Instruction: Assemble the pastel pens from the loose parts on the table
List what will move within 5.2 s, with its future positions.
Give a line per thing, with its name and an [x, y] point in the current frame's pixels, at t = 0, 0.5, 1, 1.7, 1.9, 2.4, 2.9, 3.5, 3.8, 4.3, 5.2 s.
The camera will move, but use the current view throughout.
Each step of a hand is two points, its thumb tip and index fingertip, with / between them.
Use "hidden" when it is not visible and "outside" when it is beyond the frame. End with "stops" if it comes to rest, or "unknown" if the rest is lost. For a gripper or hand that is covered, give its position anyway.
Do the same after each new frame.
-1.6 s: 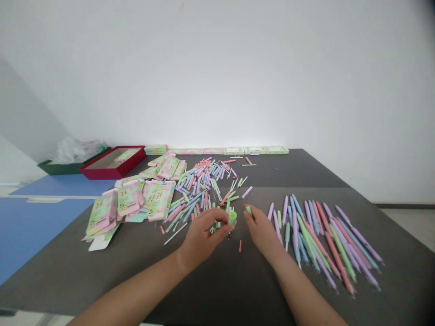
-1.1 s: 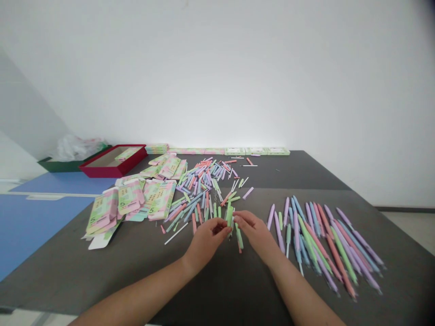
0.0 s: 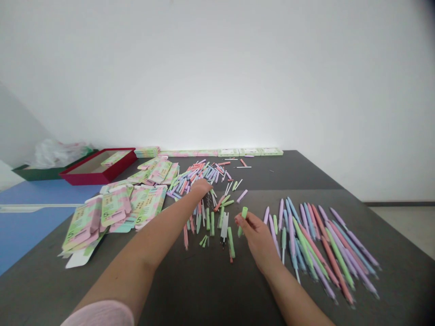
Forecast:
green pen barrel: [243, 220] [243, 221] [239, 224] [235, 230] [238, 228] [242, 223] [244, 217] [244, 222] stops
green pen barrel: hidden hidden [212, 193] [208, 200] [208, 202] [219, 216] [235, 224] [233, 240] [198, 258] hidden hidden
left hand: [211, 186]/[208, 184] [212, 180]/[210, 181] [212, 188]/[210, 194] [213, 201]/[212, 208] [213, 203]/[212, 209] [218, 214]/[222, 217] [231, 217]/[237, 220] [236, 244]/[228, 210] [200, 260]/[198, 236] [213, 245]/[207, 246] [207, 249]/[206, 252]
right hand: [239, 217]/[237, 226] [240, 218]/[236, 225] [235, 219]/[232, 227] [229, 224]/[225, 228] [234, 220]/[230, 225] [239, 217]/[234, 222] [239, 217]/[235, 221] [240, 216]/[236, 222] [240, 216]/[237, 223] [240, 216]/[237, 223] [236, 219]/[233, 223]

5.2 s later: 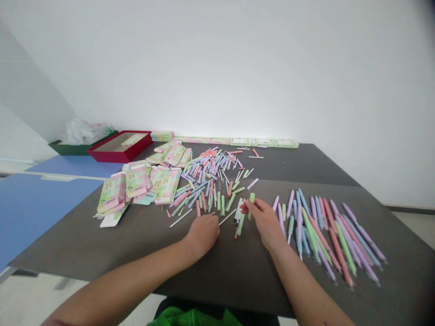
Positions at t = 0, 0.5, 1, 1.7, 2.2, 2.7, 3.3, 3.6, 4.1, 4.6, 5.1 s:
green pen barrel: [251, 206] [236, 215] [242, 213] [243, 227] [238, 213] [250, 202] [249, 203] [242, 209] stops
white ink refill: [228, 216] [222, 214] [227, 203] [221, 222] [234, 205] [248, 188] [241, 192] [231, 199] [229, 199] stops
small metal spring: hidden hidden hidden hidden hidden hidden hidden [220, 189] [220, 190] [222, 194] [226, 200]
left hand: [217, 226]/[215, 228] [211, 216]/[210, 217] [222, 202]/[226, 201] [219, 224]/[228, 221] [230, 209]/[233, 203] [223, 192]/[224, 194] [223, 186]/[222, 187] [220, 192]/[219, 192] [219, 192]/[218, 192] [220, 192]/[220, 193] [225, 199]/[226, 198]
right hand: [247, 201]/[243, 205] [232, 218]/[231, 222] [236, 218]/[232, 220] [237, 226]/[231, 225] [233, 216]/[229, 217] [246, 204]/[240, 202] [246, 204]/[240, 201] [239, 210]/[234, 211] [239, 211]/[233, 211] stops

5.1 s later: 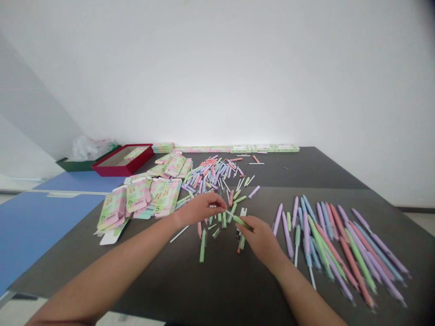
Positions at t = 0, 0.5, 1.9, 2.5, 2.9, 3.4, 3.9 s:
green pen barrel: [242, 223] [252, 210] [247, 217] [243, 220] [243, 219] [236, 222] [240, 227]
white ink refill: [230, 214] [247, 198] [237, 205] [231, 209] [230, 213] hidden hidden
green pen tip section: hidden hidden [214, 194] [216, 202] [219, 210] [223, 217] [220, 216]
left hand: [225, 210]/[226, 210] [208, 184]/[209, 181] [215, 197]/[214, 196] [218, 204]/[217, 202] [222, 214]/[223, 213] [230, 221]/[228, 221] [229, 220]/[227, 220]
right hand: [239, 224]/[233, 226] [249, 213]/[243, 210] [243, 218]/[237, 217] [241, 222]/[236, 223] [242, 221]/[238, 222] [239, 224]/[236, 223] [234, 231]/[230, 226]

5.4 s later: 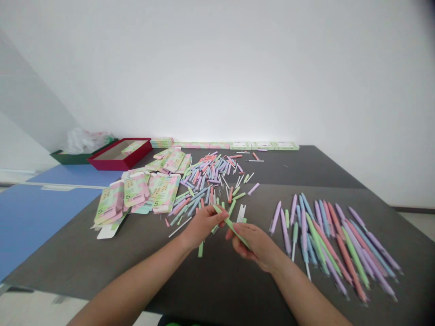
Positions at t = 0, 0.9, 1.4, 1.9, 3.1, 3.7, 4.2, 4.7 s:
green pen barrel: [239, 235] [232, 229] [241, 242] [238, 225] [285, 231] [280, 238] [279, 233] hidden
green pen tip section: [220, 214] [220, 215] [221, 217] [221, 214] [274, 213] [279, 218] [278, 218] hidden
small pink pen plunger: [238, 245] [238, 245] [238, 245] [238, 245] [238, 245] [238, 245] [238, 245] [260, 249]
left hand: [229, 213]/[227, 219] [229, 216]/[227, 223] [230, 219]/[228, 224] [216, 205]/[218, 212] [237, 230]/[244, 227] [218, 209]/[223, 206] [209, 204]/[215, 201] [215, 208]/[220, 207]
right hand: [231, 226]/[227, 236] [229, 229]/[228, 238] [231, 227]/[227, 243] [248, 231]/[235, 220] [285, 245]/[283, 232] [277, 235]/[280, 234] [245, 230]/[247, 218] [247, 227]/[246, 217]

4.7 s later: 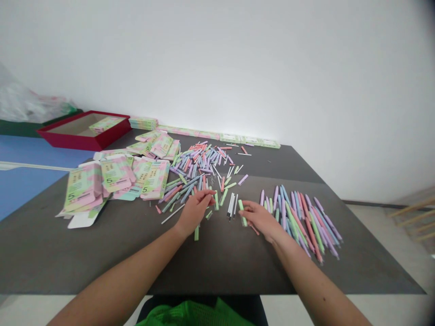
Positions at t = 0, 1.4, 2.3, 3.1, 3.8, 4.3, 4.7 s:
green pen barrel: [243, 213] [248, 217] hidden [271, 224] stops
green pen barrel: [196, 232] [198, 223] [243, 208] [265, 195] [258, 196] [266, 197] [255, 201]
white ink refill: hidden hidden hidden [231, 203] [236, 200] [242, 202] [230, 190]
left hand: [213, 196]/[216, 194] [197, 231]/[192, 239] [214, 210]/[215, 208] [229, 203]/[226, 205] [227, 209]/[226, 210] [241, 206]/[239, 202] [214, 177]/[214, 180]
right hand: [240, 212]/[237, 205] [243, 215]/[245, 207] [239, 215]/[231, 215] [258, 201]/[252, 197] [252, 204]/[246, 199] [258, 203]/[250, 199] [250, 207]/[244, 204]

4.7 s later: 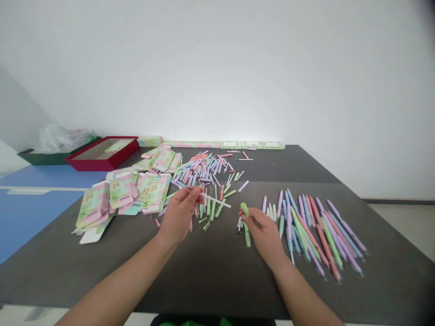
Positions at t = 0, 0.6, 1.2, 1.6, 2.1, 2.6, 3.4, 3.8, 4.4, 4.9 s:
green pen barrel: [245, 210] [232, 219] [243, 208] [243, 207] [238, 210] [236, 212] [235, 211] [235, 213] [235, 216] [252, 209]
white ink refill: [217, 200] [221, 213] [237, 194] [236, 193] [230, 197] [228, 199] [227, 199] [227, 200] [229, 206] [249, 195]
small metal spring: hidden hidden hidden hidden hidden [221, 188] [221, 189] [224, 194] [226, 199] [248, 187]
left hand: [199, 188]/[202, 191] [221, 210]/[222, 210] [210, 193]/[211, 195] [211, 194]/[211, 196] [213, 179]/[215, 183] [217, 182]/[219, 185] [219, 183]/[220, 188] [224, 189]/[223, 195] [226, 199]/[226, 201] unknown
right hand: [244, 217]/[238, 214] [236, 224]/[228, 218] [242, 215]/[237, 211] [243, 216]/[237, 210] [239, 219]/[234, 221] [238, 220]/[234, 225] [238, 220]/[234, 225] [237, 221]/[232, 223] [234, 220]/[228, 218] [248, 213]/[243, 209]

